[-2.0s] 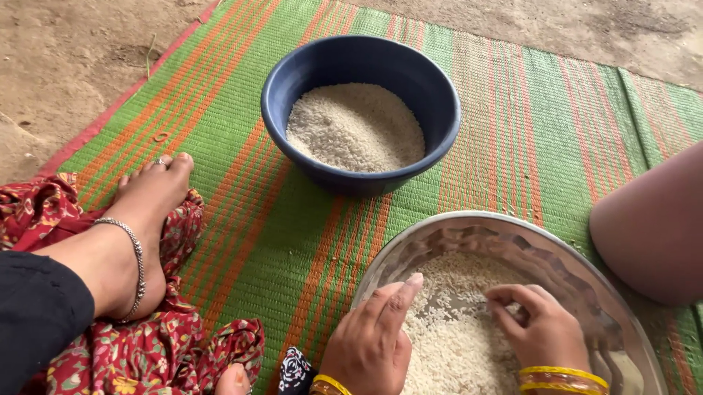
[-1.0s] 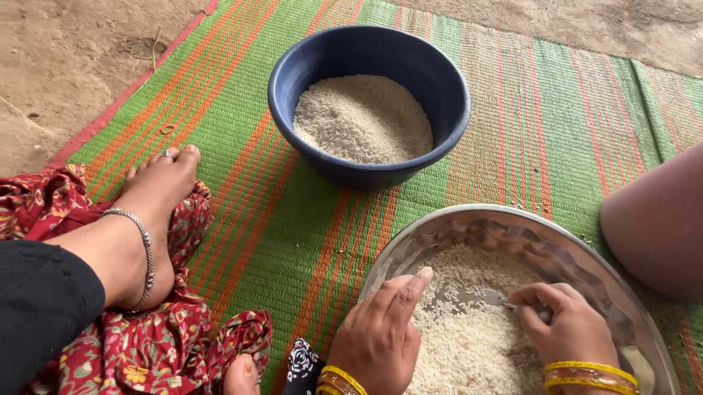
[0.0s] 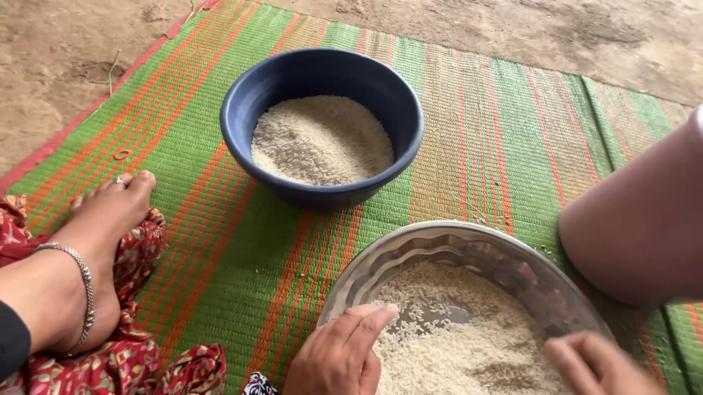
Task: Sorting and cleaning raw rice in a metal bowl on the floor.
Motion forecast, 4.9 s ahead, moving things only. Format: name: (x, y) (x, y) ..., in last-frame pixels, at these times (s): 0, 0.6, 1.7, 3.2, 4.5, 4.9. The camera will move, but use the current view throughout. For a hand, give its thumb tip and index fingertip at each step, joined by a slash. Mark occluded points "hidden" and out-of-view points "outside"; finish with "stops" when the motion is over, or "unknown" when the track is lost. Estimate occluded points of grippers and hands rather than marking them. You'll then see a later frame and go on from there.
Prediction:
steel bowl of raw rice: (467, 346) (467, 346) (500, 351) (498, 362) (501, 349) (501, 354)
left hand: (365, 349)/(386, 307) (381, 325)/(378, 280) (347, 304)/(349, 295) (429, 315)/(427, 309) (387, 376)/(394, 374) (476, 348)/(499, 315)
right hand: (554, 345)/(559, 350) (579, 343)/(588, 328) (536, 315)/(550, 299) (526, 318)/(541, 302) (527, 314)/(541, 288) (526, 311)/(541, 291)

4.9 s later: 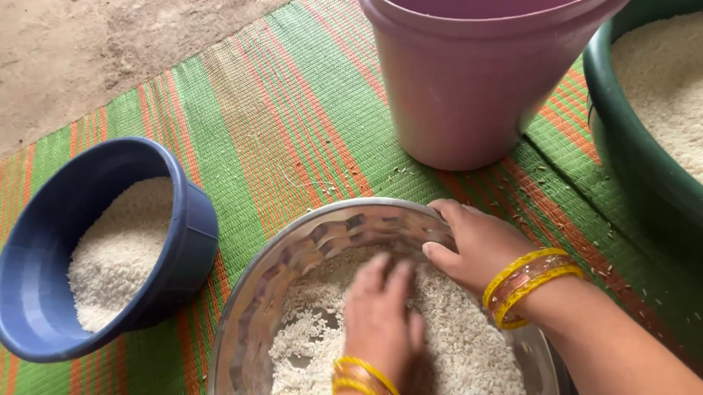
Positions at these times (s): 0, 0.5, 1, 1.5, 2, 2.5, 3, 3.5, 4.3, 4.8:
steel bowl of raw rice: (382, 346) (383, 347) (383, 345) (380, 348) (376, 350) (374, 349) (373, 346) (370, 347) (368, 342) (367, 339)
left hand: (411, 314)/(407, 267) (320, 337)/(311, 314) outside/(117, 380) (264, 390)/(276, 355) (326, 381)/(339, 323) outside/(471, 349) (296, 366)/(319, 318) unknown
right hand: (421, 246)/(430, 208) (417, 249)/(426, 208) (416, 247)/(424, 206) (410, 245)/(418, 208) (410, 247)/(417, 208) (409, 248)/(419, 209) (409, 245)/(415, 208) stops

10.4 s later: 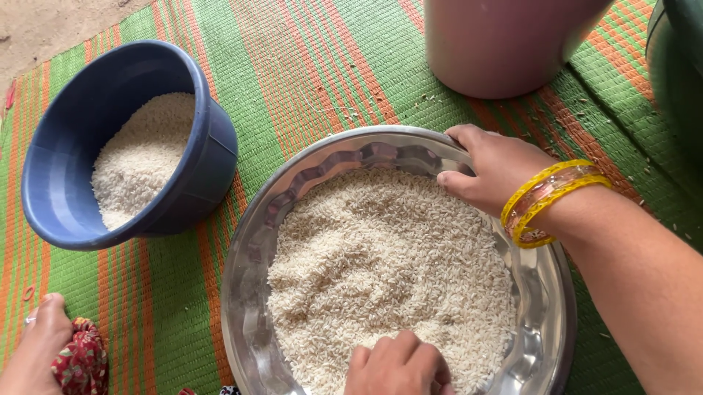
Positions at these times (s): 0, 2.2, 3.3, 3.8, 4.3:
left hand: (24, 290)/(38, 310) (375, 342)/(375, 299) unknown

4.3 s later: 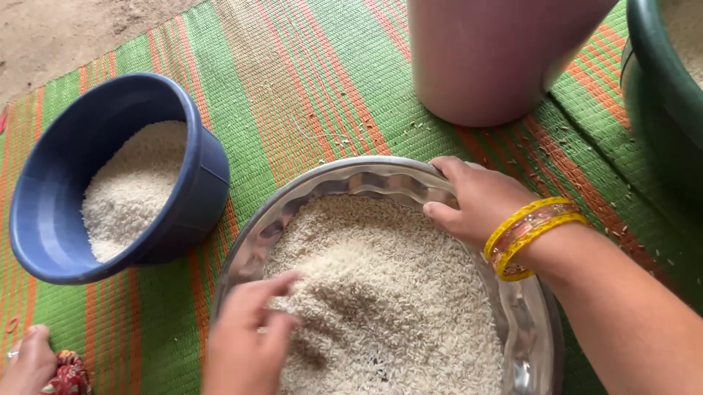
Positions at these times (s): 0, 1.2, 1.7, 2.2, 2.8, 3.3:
left hand: (293, 319)/(299, 282) (81, 325)/(107, 318) (323, 331)/(349, 282) (396, 331)/(415, 280) (387, 312)/(401, 278) (372, 338)/(388, 336)

